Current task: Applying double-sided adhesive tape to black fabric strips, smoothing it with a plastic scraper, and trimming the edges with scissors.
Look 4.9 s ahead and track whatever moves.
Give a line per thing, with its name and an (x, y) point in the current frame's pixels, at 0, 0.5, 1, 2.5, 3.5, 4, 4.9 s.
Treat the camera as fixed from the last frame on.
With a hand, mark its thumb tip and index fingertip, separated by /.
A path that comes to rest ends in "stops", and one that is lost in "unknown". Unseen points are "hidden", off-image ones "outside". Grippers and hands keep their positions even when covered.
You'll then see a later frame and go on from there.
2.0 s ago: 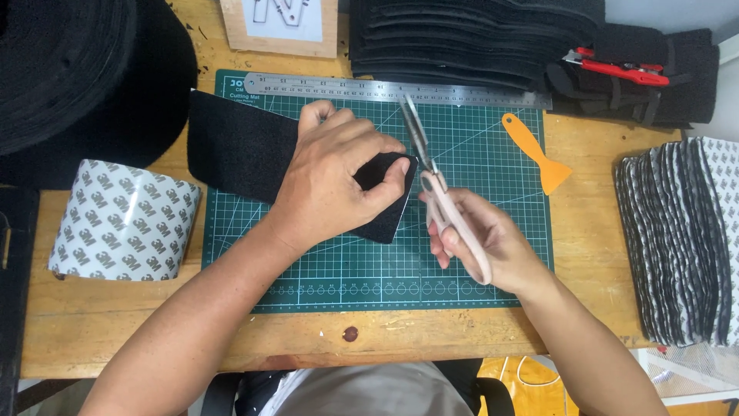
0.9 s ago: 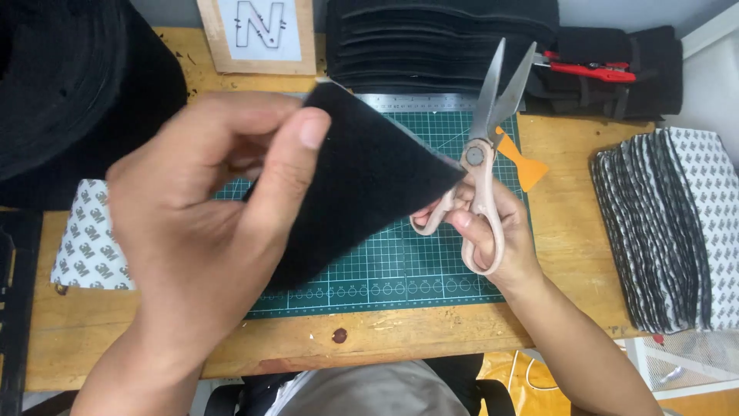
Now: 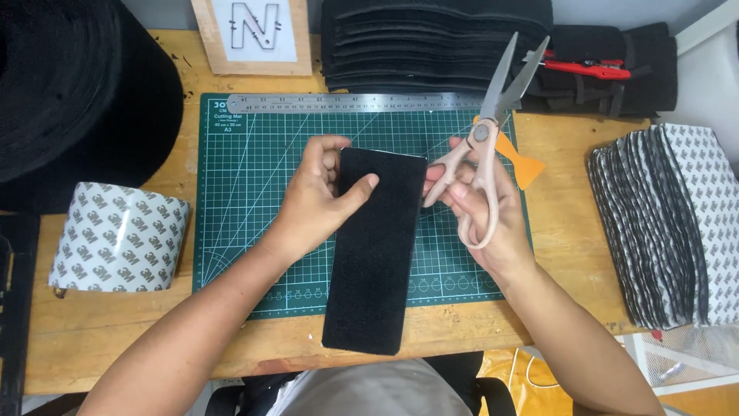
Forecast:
black fabric strip with 3M tape backing: (374, 250) (356, 276) (349, 277) (344, 280) (340, 280) (359, 224) (313, 205)
pale pink scissors: (483, 136) (443, 156) (416, 200) (404, 208) (406, 207) (415, 178) (457, 143)
left hand: (369, 181)/(347, 146) (389, 202)/(386, 181) (369, 194)/(379, 187) (370, 198)/(376, 194) (368, 196)/(375, 192) (324, 140)/(330, 136) (391, 251)/(398, 204)
right hand: (455, 188)/(454, 138) (420, 211)/(416, 160) (434, 251)/(414, 211) (423, 253)/(405, 219) (428, 254)/(410, 221) (421, 223)/(410, 193) (452, 182)/(443, 155)

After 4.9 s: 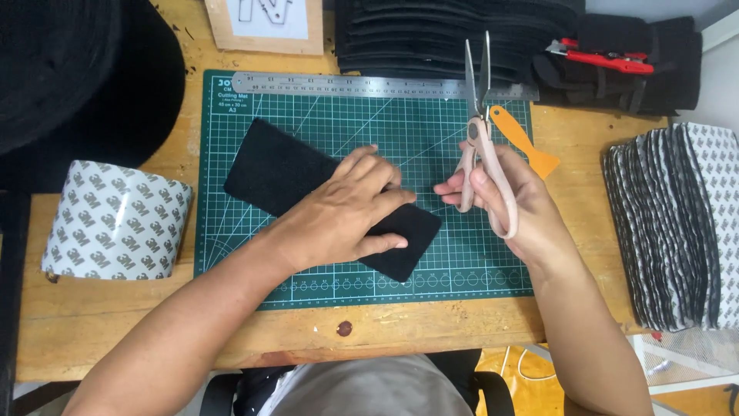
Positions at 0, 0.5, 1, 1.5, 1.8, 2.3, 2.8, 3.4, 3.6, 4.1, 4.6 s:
black fabric strip with 3M tape backing: (323, 194) (308, 179) (353, 218) (340, 267) (334, 272) (337, 267) (339, 264) (338, 263) (339, 264) (338, 262) (348, 259)
pale pink scissors: (478, 134) (484, 142) (512, 134) (495, 131) (465, 147) (424, 185) (418, 189) (414, 189) (414, 189) (412, 187) (417, 181)
left hand: (403, 245)/(413, 196) (407, 205)/(396, 174) (384, 168)/(350, 151) (402, 195)/(407, 135) (394, 187)/(386, 183) (381, 170)/(368, 175) stops
right hand: (472, 175)/(462, 146) (483, 196)/(459, 148) (508, 188)/(477, 137) (492, 178)/(458, 142) (461, 199)/(444, 155) (433, 244)/(422, 198) (430, 246)/(418, 199) (426, 244)/(413, 203) (425, 243)/(413, 205) (421, 241)/(410, 203) (426, 235)/(417, 198)

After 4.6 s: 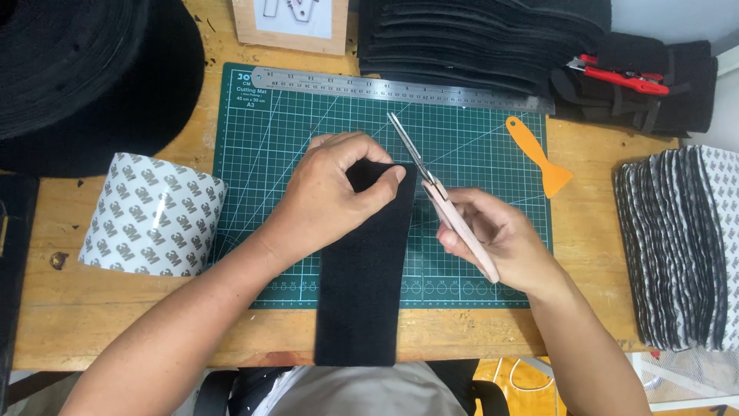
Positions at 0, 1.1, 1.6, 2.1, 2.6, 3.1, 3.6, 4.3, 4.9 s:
black fabric strip with 3M tape backing: (364, 263) (365, 269) (364, 258) (394, 247) (402, 271) (398, 240) (400, 232) (407, 153) (391, 125)
pale pink scissors: (434, 188) (451, 192) (563, 168) (570, 173) (558, 168) stops
left hand: (401, 174)/(387, 180) (407, 183)/(402, 179) (378, 166)/(387, 163) (386, 155)/(396, 144) (401, 177)/(413, 156) (393, 159)/(388, 128) (381, 143)/(384, 120) (378, 146)/(382, 151) (363, 125)/(366, 115)
right hand: (441, 243)/(433, 205) (459, 249)/(449, 199) (559, 204)/(581, 180) (563, 216)/(592, 165) (431, 229)/(444, 154) (424, 179)/(423, 171) (423, 186)/(420, 180) (428, 187)/(424, 172) (439, 177)/(417, 185)

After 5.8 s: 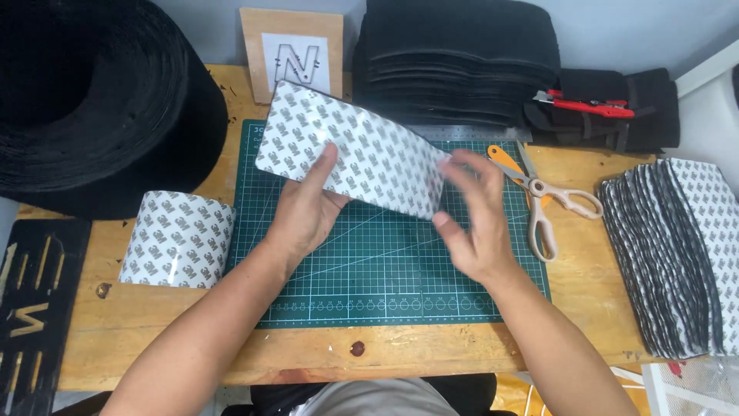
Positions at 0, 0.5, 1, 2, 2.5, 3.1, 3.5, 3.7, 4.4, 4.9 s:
black fabric strip with 3M tape backing: (356, 153) (369, 167) (368, 172) (397, 215) (397, 223) (402, 225) (411, 217) (413, 220) (416, 206) (403, 182)
left hand: (327, 153)/(343, 138) (355, 155)/(353, 150) (347, 153)/(345, 151) (385, 181)/(383, 173) (389, 184)/(389, 182) (392, 184)/(390, 180) (378, 180)/(388, 173) (378, 183)/(388, 176) (388, 196)/(393, 190) (368, 174)/(373, 169)
right hand: (441, 209)/(438, 165) (434, 202)/(432, 200) (431, 220)/(430, 212) (427, 214)/(436, 222) (431, 206)/(430, 212) (429, 203)/(434, 204) (438, 192)/(436, 197) (435, 194)/(433, 198) (447, 182)/(443, 184) (430, 201)/(430, 187)

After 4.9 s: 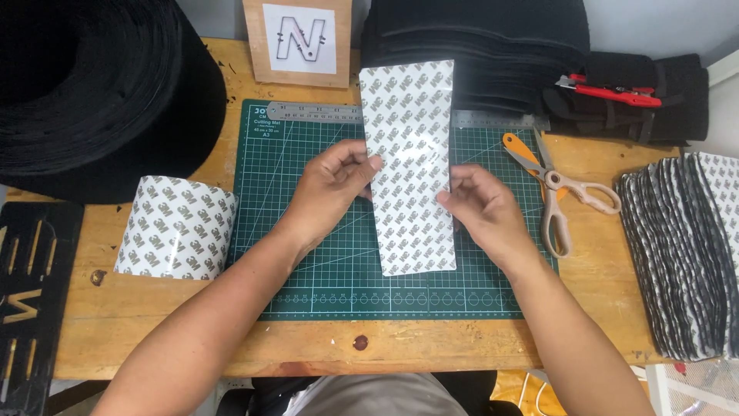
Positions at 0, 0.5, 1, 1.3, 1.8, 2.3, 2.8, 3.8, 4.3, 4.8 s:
black fabric strip with 3M tape backing: (412, 171) (416, 167) (417, 168) (416, 172) (413, 213) (416, 251) (417, 253) (411, 162) (415, 186) (413, 187)
left hand: (376, 163)/(381, 157) (375, 162)/(380, 156) (372, 162)/(377, 158) (376, 162)/(378, 153) (388, 169)/(389, 155) (404, 201)/(407, 193) (406, 198)/(411, 189) (304, 113)/(379, 126) (375, 162)/(372, 124) (388, 222)/(392, 176)
right hand: (441, 192)/(441, 177) (449, 193)/(449, 172) (452, 189)/(450, 172) (449, 192)/(448, 177) (449, 208)/(450, 190) (477, 187)/(473, 167) (479, 179)/(472, 164) (446, 205)/(441, 174) (451, 206)/(444, 177) (439, 232)/(437, 187)

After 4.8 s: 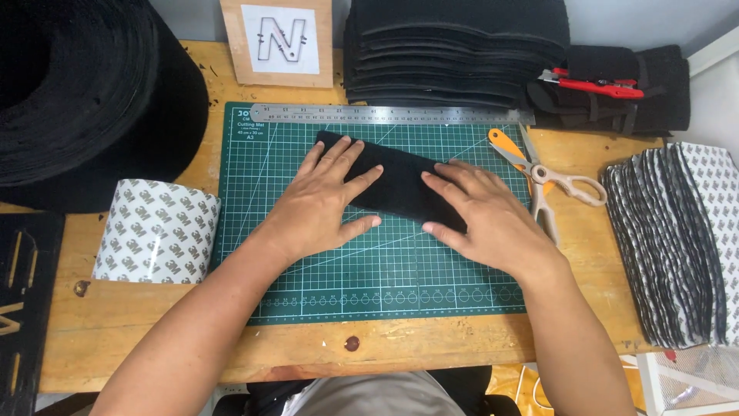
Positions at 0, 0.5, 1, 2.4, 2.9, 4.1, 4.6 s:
black fabric strip with 3M tape backing: (401, 185) (414, 188) (420, 201) (413, 203) (411, 204) (426, 190) (422, 186)
pale pink scissors: (539, 174) (539, 174) (540, 173) (559, 158) (541, 157) stops
orange plastic scraper: (513, 151) (513, 151) (513, 151) (513, 151) (505, 166) (408, 183) (390, 174)
left hand: (376, 222)/(379, 175) (356, 161)/(344, 127) (381, 217)/(379, 186) (364, 204)/(365, 177) (353, 193)/(363, 176) (385, 241)/(382, 218) (380, 240)/(389, 230)
right hand: (428, 229)/(424, 184) (481, 171)/(478, 159) (547, 169)/(556, 169) (551, 171)/(561, 152) (521, 177)/(535, 174) (432, 186)/(434, 181) (411, 199)/(417, 205)

